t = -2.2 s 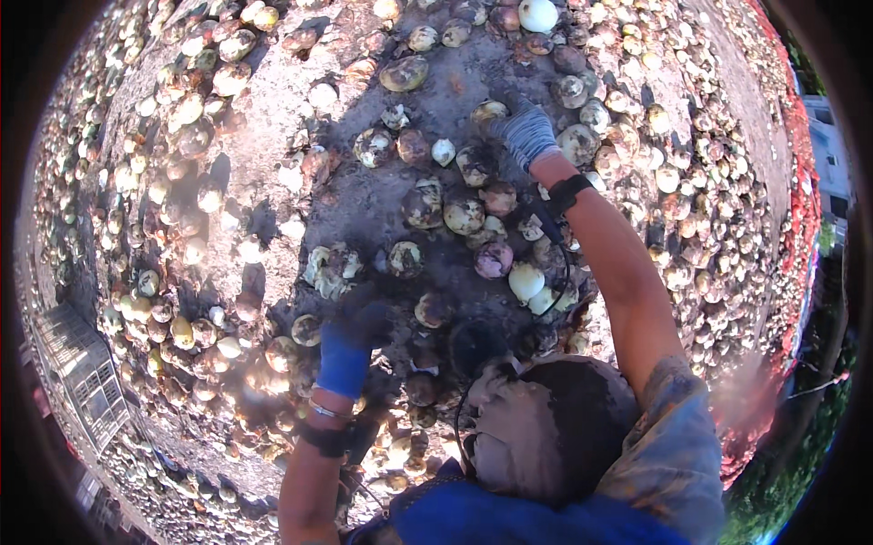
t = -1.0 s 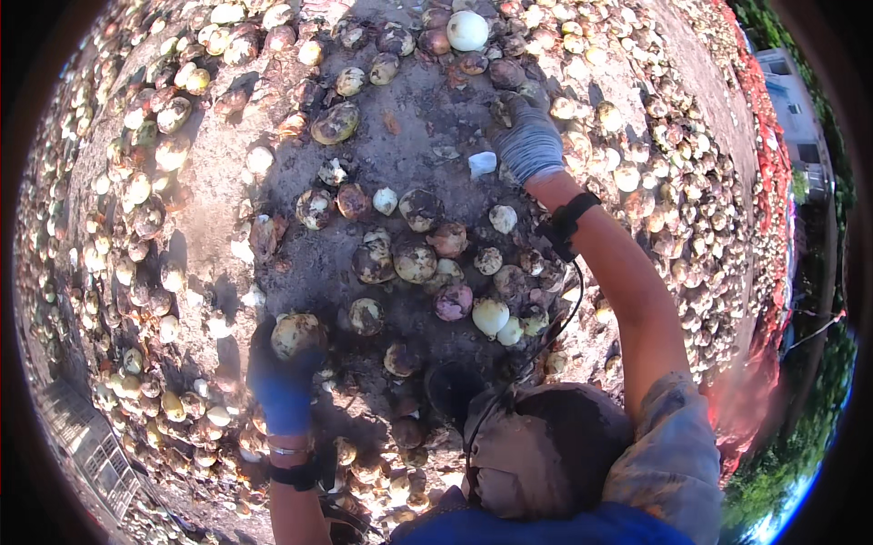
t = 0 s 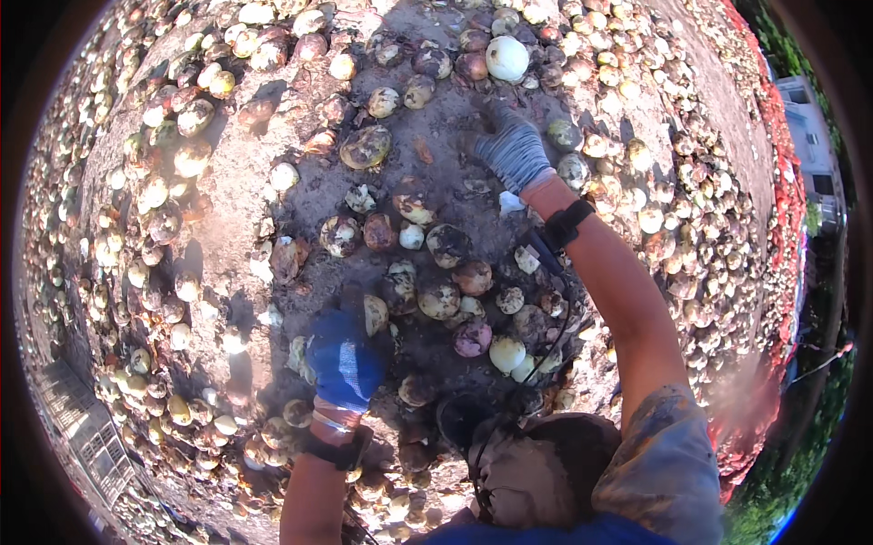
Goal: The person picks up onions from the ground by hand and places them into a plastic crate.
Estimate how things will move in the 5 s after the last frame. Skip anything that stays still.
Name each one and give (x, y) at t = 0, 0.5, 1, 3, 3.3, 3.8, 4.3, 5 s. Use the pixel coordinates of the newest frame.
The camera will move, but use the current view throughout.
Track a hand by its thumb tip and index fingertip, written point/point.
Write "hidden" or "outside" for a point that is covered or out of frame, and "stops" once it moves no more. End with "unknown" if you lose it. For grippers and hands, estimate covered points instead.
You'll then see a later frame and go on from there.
large white onion: (507, 57) (510, 58) (473, 126) (315, 170) stops
dirty tan onion: (372, 313) (381, 290) (386, 283) hidden hidden hidden hidden hidden
dirty cream onion: (557, 206) (557, 206) (557, 206) (557, 206) (557, 206) (464, 278) (365, 353) (358, 364)
greenish-yellow onion: (563, 135) (563, 135) (563, 135) (563, 135) (563, 135) (563, 135) (563, 135) (491, 177)
reddish onion: (413, 207) (449, 157) stops
left hand: (384, 328)/(354, 289) (387, 310)/(368, 270) (387, 301)/(371, 264) (250, 365)/(258, 357) (348, 381)/(345, 356) (385, 404)/(378, 384) (351, 331)/(368, 314) (350, 347)/(353, 336)
right hand: (461, 143)/(472, 107) (494, 66)/(520, 37) (491, 124)/(473, 100) (472, 256)/(473, 240) (556, 258)/(567, 238) (530, 153)/(535, 132) (507, 174)/(522, 139) (491, 198)/(496, 158)

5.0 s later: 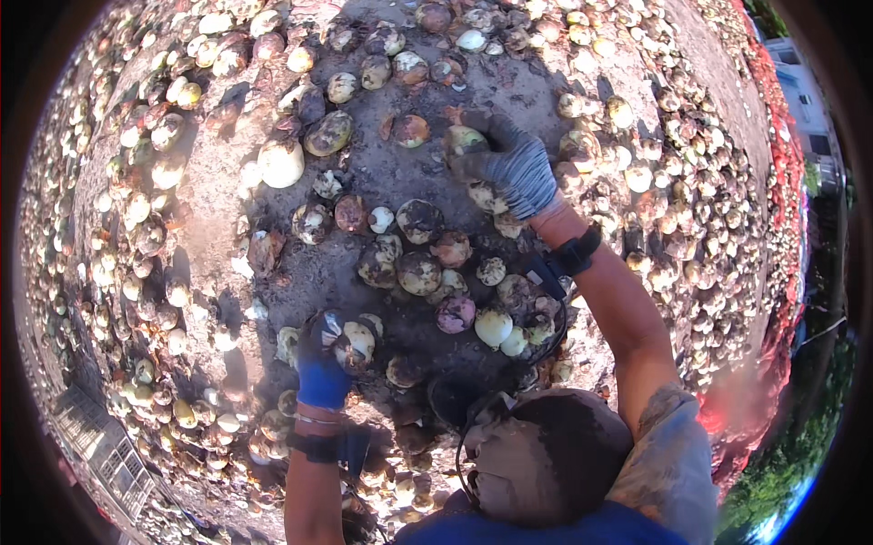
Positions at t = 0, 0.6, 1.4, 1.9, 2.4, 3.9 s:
dirty cream onion: (355, 343) (391, 384) (411, 404) (413, 414) (403, 409) (401, 399)
greenish-yellow onion: (467, 143) (396, 336) (419, 364) (414, 376) (402, 374) (380, 363)
pale onion with dark patches: (488, 195) (488, 195) (488, 195) (473, 173) (463, 214) hidden
orange-brown onion: (580, 147) (580, 147) (517, 137) (480, 117) (480, 117) (478, 165)
left hand: (343, 327)/(347, 316) (365, 363)/(391, 316) (387, 386)/(407, 327) (381, 405)/(406, 341) (368, 403)/(397, 341) (343, 390)/(360, 337)
right hand: (468, 164)/(473, 124) (455, 291)/(452, 226) (523, 161)/(522, 127) (489, 176)/(471, 142) (484, 189)/(458, 174) (494, 179)/(494, 135)

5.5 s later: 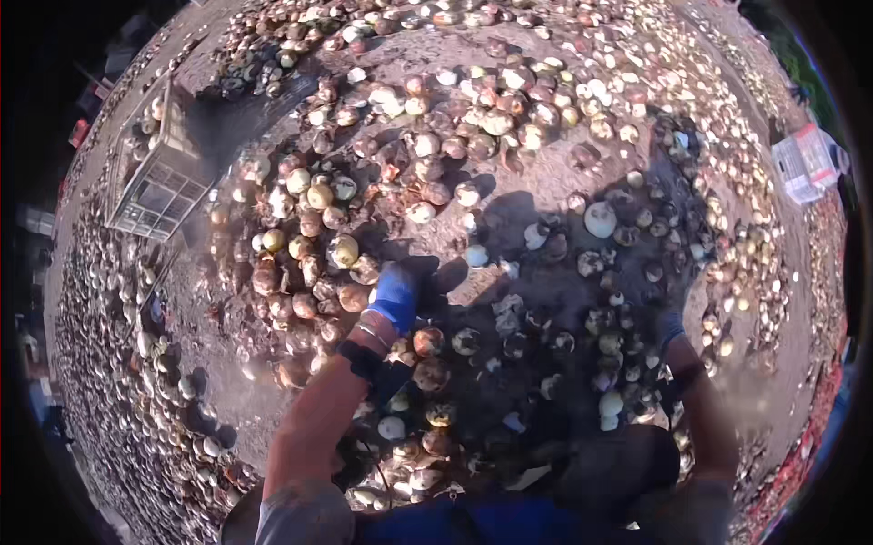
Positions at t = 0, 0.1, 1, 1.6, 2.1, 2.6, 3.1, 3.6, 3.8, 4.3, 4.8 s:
pale cream onion: hidden hidden hidden hidden (583, 364) (564, 402) (572, 412) (581, 414) (606, 423) (589, 419) (553, 421)
brown and yellow patchy onion: hidden hidden hidden hidden (686, 452) (686, 452) (686, 452) (662, 423) (668, 412) (629, 395) (593, 398)
mottled yellow onion: hidden hidden hidden hidden (702, 439) (685, 432) (644, 371) stops
left hand: (407, 249)/(422, 253) (485, 276)/(489, 281) (519, 332)/(514, 334) (520, 336)/(514, 340) (582, 382)/(589, 351) (580, 384)/(575, 381) (587, 397)/(590, 382) (599, 400)/(602, 382) (626, 414)/(632, 387) (609, 410)/(606, 390) (569, 398)/(570, 391)
right hand: (630, 303)/(626, 294) (658, 362)/(658, 361) (704, 399)/(722, 390) (683, 381)/(694, 381) (622, 382)/(635, 365) (672, 435)/(680, 435) (670, 405)/(684, 403) (674, 415)/(671, 405) (679, 400)/(673, 390) (625, 396)/(628, 385) (630, 398)/(632, 388)

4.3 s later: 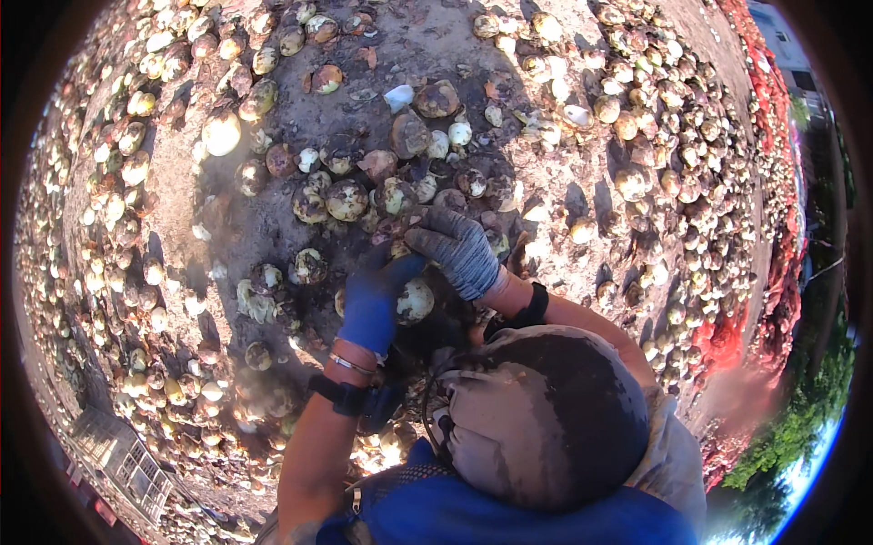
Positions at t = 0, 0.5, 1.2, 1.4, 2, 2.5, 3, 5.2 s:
pale cream onion: (412, 300) (368, 352) (356, 334) (352, 337) (372, 331) (376, 336) (419, 310) (245, 478)
brown and yellow patchy onion: (398, 251) (364, 300) (359, 278) (357, 282) (385, 277) (388, 281) (435, 258) hidden
brown onion: hidden hidden hidden (627, 103) (627, 103) (631, 102) (665, 125) (180, 494)
left hand: (418, 271)/(404, 246) (349, 323)/(362, 300) (329, 304)/(340, 293) (342, 309)/(342, 286) (360, 301)/(371, 279) (369, 315)/(373, 290) (412, 276)/(430, 260) (231, 475)/(226, 464)
right hand: (411, 244)/(406, 225) (431, 229)/(426, 214) (578, 123)/(595, 116) (610, 121)/(635, 113) (623, 155)/(651, 153) (610, 133)/(636, 125) (660, 135)/(660, 132) (185, 411)/(191, 415)

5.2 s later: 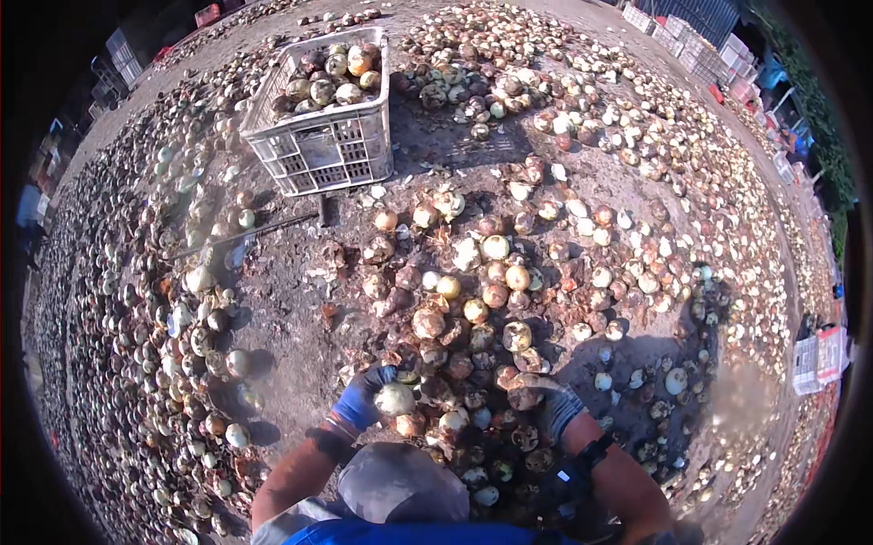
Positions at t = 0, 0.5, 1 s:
left hand: (393, 378)/(403, 370) (320, 229)/(337, 232) (412, 371)/(409, 370)
right hand: (535, 372)/(520, 371) (474, 296)/(472, 285) (511, 494)/(511, 485)

